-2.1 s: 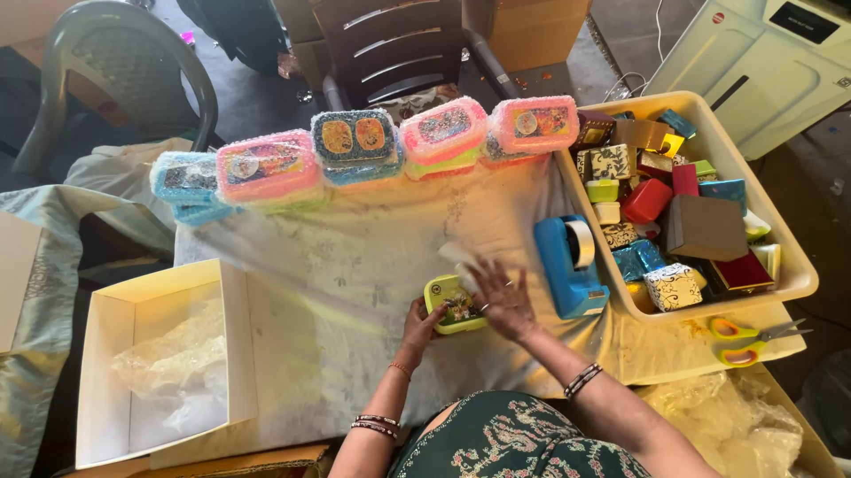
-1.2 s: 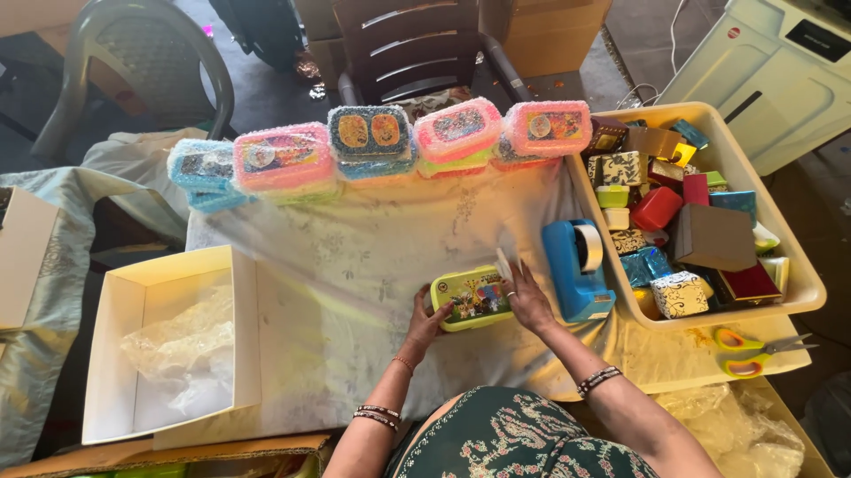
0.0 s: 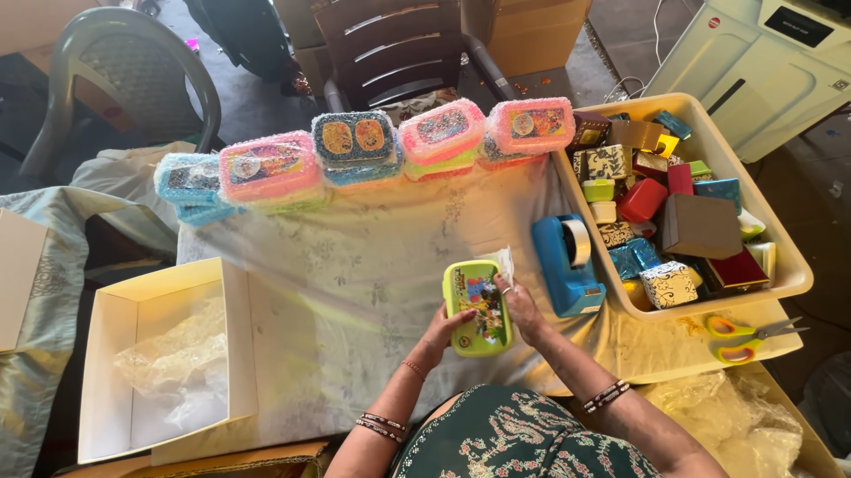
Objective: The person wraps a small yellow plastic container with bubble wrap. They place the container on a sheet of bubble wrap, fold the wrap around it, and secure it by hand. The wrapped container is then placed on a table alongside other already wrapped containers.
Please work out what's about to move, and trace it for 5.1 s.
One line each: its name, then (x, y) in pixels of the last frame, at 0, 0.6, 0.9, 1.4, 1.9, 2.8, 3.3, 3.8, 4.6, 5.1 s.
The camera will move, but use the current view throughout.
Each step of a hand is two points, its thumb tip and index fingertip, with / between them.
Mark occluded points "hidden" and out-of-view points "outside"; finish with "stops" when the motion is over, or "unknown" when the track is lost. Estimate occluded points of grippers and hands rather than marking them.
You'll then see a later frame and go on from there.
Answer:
yellow-green plastic container with cartoon lid: (477, 307) (465, 300) (461, 301) (460, 298) (466, 294) (464, 292) (464, 293) (456, 297) stops
small white wiping cloth: (500, 266) (499, 272) (465, 262) (465, 265) (521, 276) (533, 292) stops
clear bubble wrap sheet: hidden hidden hidden hidden hidden hidden hidden hidden (662, 414) (642, 421)
left hand: (472, 311)/(471, 300) (429, 293)/(434, 294) (442, 302)/(448, 305) (444, 302)/(445, 303) (442, 300)/(444, 299) (444, 297)/(445, 297) (446, 296)/(445, 297) (440, 313)/(415, 308) (424, 314)/(410, 313) (422, 315)/(413, 313)
right hand: (498, 276)/(485, 281) (494, 289)/(492, 287) (471, 297)/(468, 266) (473, 293)/(474, 264) (522, 313)/(524, 284) (552, 343)/(554, 320) (685, 417)/(695, 414) (638, 433)/(640, 433) (653, 406)/(658, 404) (640, 420)/(645, 412)

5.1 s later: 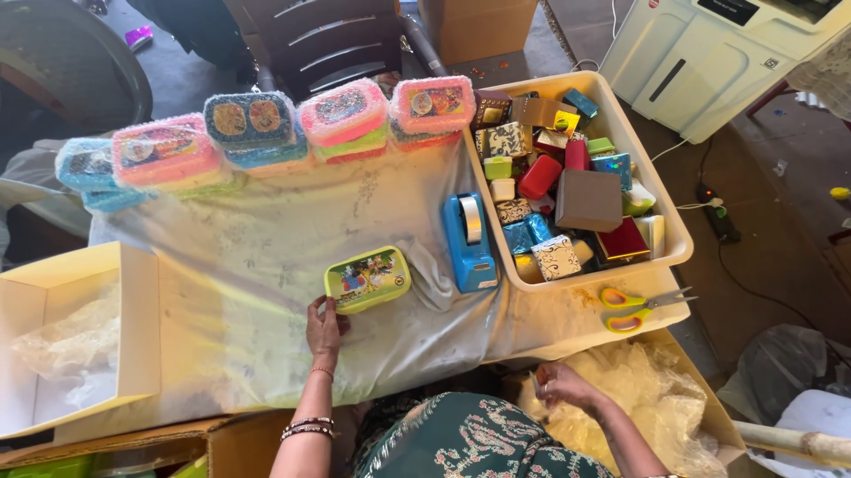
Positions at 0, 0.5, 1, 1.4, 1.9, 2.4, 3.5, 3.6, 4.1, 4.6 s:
clear bubble wrap sheet: (543, 396) (419, 332) (351, 304) (337, 302) (305, 312) (304, 292) (318, 290) (315, 282) (275, 255) (333, 303)
left hand: (330, 297)/(327, 296) (418, 341)/(419, 303) (353, 291)/(349, 290) (259, 267)/(266, 268) (286, 319)/(284, 276) (267, 285)/(275, 276) (218, 270)/(244, 268) (212, 270)/(240, 268) (314, 301)/(315, 262) (309, 279)/(295, 261)
right hand: (540, 395)/(546, 387) (446, 305)/(456, 295) (372, 289)/(368, 270) (386, 263)/(378, 267) (340, 268)/(335, 271) (364, 280)/(361, 257) (414, 234)/(410, 232) (414, 232)/(408, 228) (338, 290)/(335, 256) (357, 265)/(365, 275)

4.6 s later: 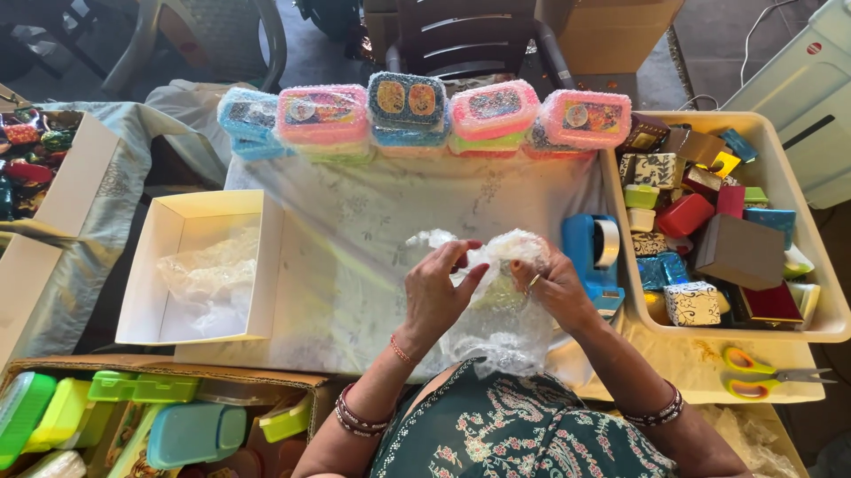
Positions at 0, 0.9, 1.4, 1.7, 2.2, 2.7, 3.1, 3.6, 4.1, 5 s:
clear bubble wrap sheet: (495, 295) (469, 280) (479, 298) (481, 301) (487, 305) (442, 274) (443, 259) (482, 289) (474, 266) (491, 294)
left hand: (485, 266)/(477, 246) (478, 264)/(469, 266) (475, 262)/(463, 273) (476, 267)/(467, 273) (505, 282)/(491, 294) (473, 272)/(481, 235) (471, 267)/(457, 257) (482, 271)/(469, 273) (464, 256)/(456, 261) (493, 282)/(474, 282)
right hand: (519, 262)/(519, 274) (485, 280)/(507, 246) (517, 263)/(524, 256) (496, 273)/(508, 247) (516, 259)/(514, 252) (511, 271)/(515, 245) (499, 271)/(507, 266) (503, 271)/(500, 270) (499, 287)/(498, 292) (518, 273)/(510, 273)

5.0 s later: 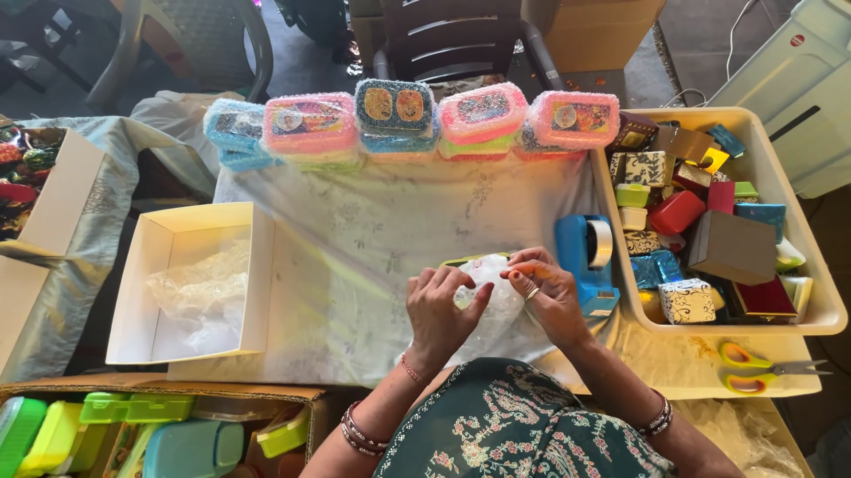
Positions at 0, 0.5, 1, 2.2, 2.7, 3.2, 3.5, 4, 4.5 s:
clear bubble wrap sheet: (487, 299) (495, 303) (456, 254) (453, 265) (451, 269) (466, 281) (467, 304) (479, 288) (483, 294)
left hand: (489, 287)/(469, 288) (492, 279)/(497, 292) (493, 282)/(488, 274) (483, 280)/(475, 279) (445, 246)/(433, 259) (454, 260)/(441, 250) (485, 268)/(472, 258) (488, 267)/(482, 251) (493, 279)/(485, 270)
right hand: (514, 277)/(505, 277) (500, 289)/(500, 280) (501, 287)/(497, 293) (505, 287)/(494, 289) (477, 333)/(478, 333) (539, 258)/(530, 265) (514, 266)/(520, 244) (519, 253)/(521, 254) (523, 262)/(521, 257)

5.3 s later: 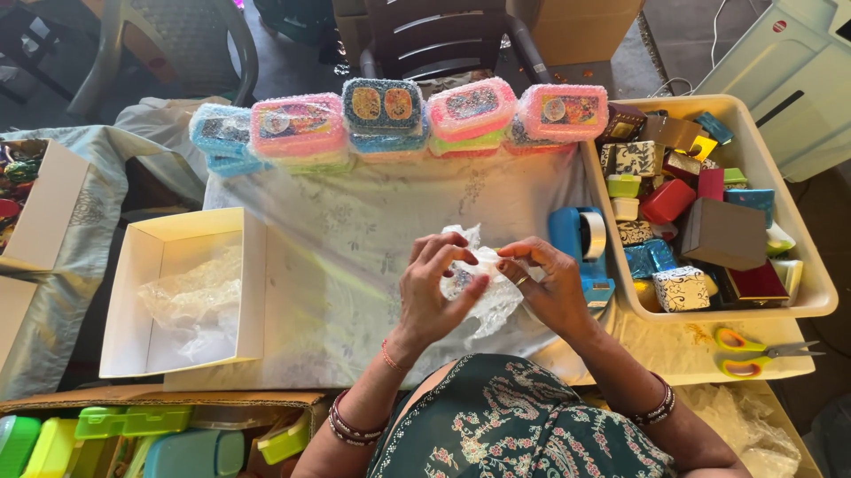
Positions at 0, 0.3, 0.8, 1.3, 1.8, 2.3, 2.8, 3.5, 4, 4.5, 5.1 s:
clear bubble wrap sheet: (477, 279) (481, 286) (480, 301) (480, 303) (472, 303) (484, 296) (489, 274) (480, 282) (481, 282) (495, 286) (474, 281)
left hand: (484, 275)/(473, 260) (480, 267)/(471, 262) (466, 254)/(461, 249) (454, 249)/(463, 278) (461, 255)/(469, 269) (500, 290)/(493, 290) (478, 269)/(483, 271) (485, 259)/(471, 236) (482, 266)/(468, 267) (507, 286)/(488, 283) (502, 278)/(493, 282)
right hand: (501, 265)/(502, 254) (499, 268)/(497, 255) (497, 266)/(496, 260) (516, 250)/(508, 245) (485, 284)/(490, 259) (532, 240)/(534, 233) (526, 254)/(534, 222) (505, 260)/(502, 255) (499, 263)/(514, 245) (522, 250)/(534, 250) (508, 253)/(511, 249)

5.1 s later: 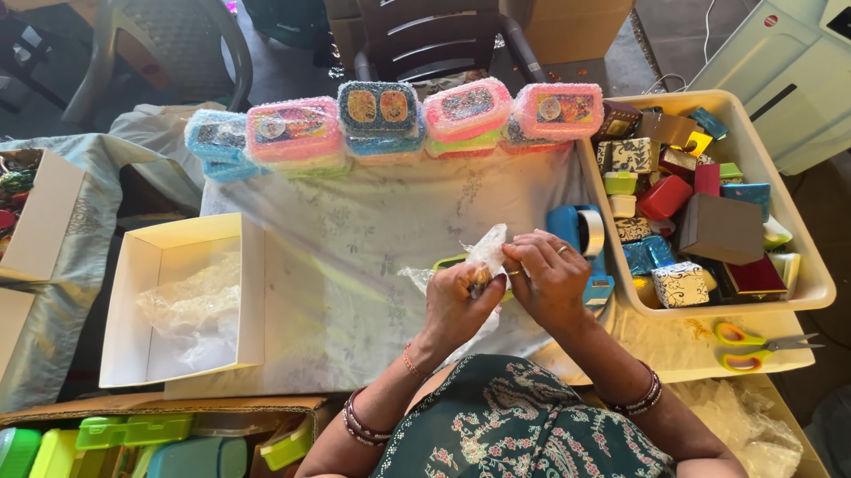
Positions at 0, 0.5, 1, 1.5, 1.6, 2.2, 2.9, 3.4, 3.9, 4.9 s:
clear bubble wrap sheet: (473, 281) (503, 266) (485, 263) (422, 247) (426, 253) (502, 260) (456, 253) (457, 254) (448, 244) (431, 248)
left hand: (501, 278)/(492, 282) (491, 275)/(485, 298) (460, 243)/(461, 238) (383, 225)/(390, 207) (388, 230)/(399, 212) (340, 235)/(365, 219) (394, 250)/(399, 255) (378, 244)/(397, 234) (431, 244)/(446, 222) (416, 238)/(424, 217)
right hand: (507, 252)/(509, 248) (536, 211)/(543, 219) (547, 217)/(535, 220) (490, 268)/(486, 256) (491, 266)/(489, 239) (537, 239)/(524, 240) (529, 256)/(527, 248) (547, 243)/(533, 240) (455, 305)/(470, 269) (474, 283)/(478, 279)

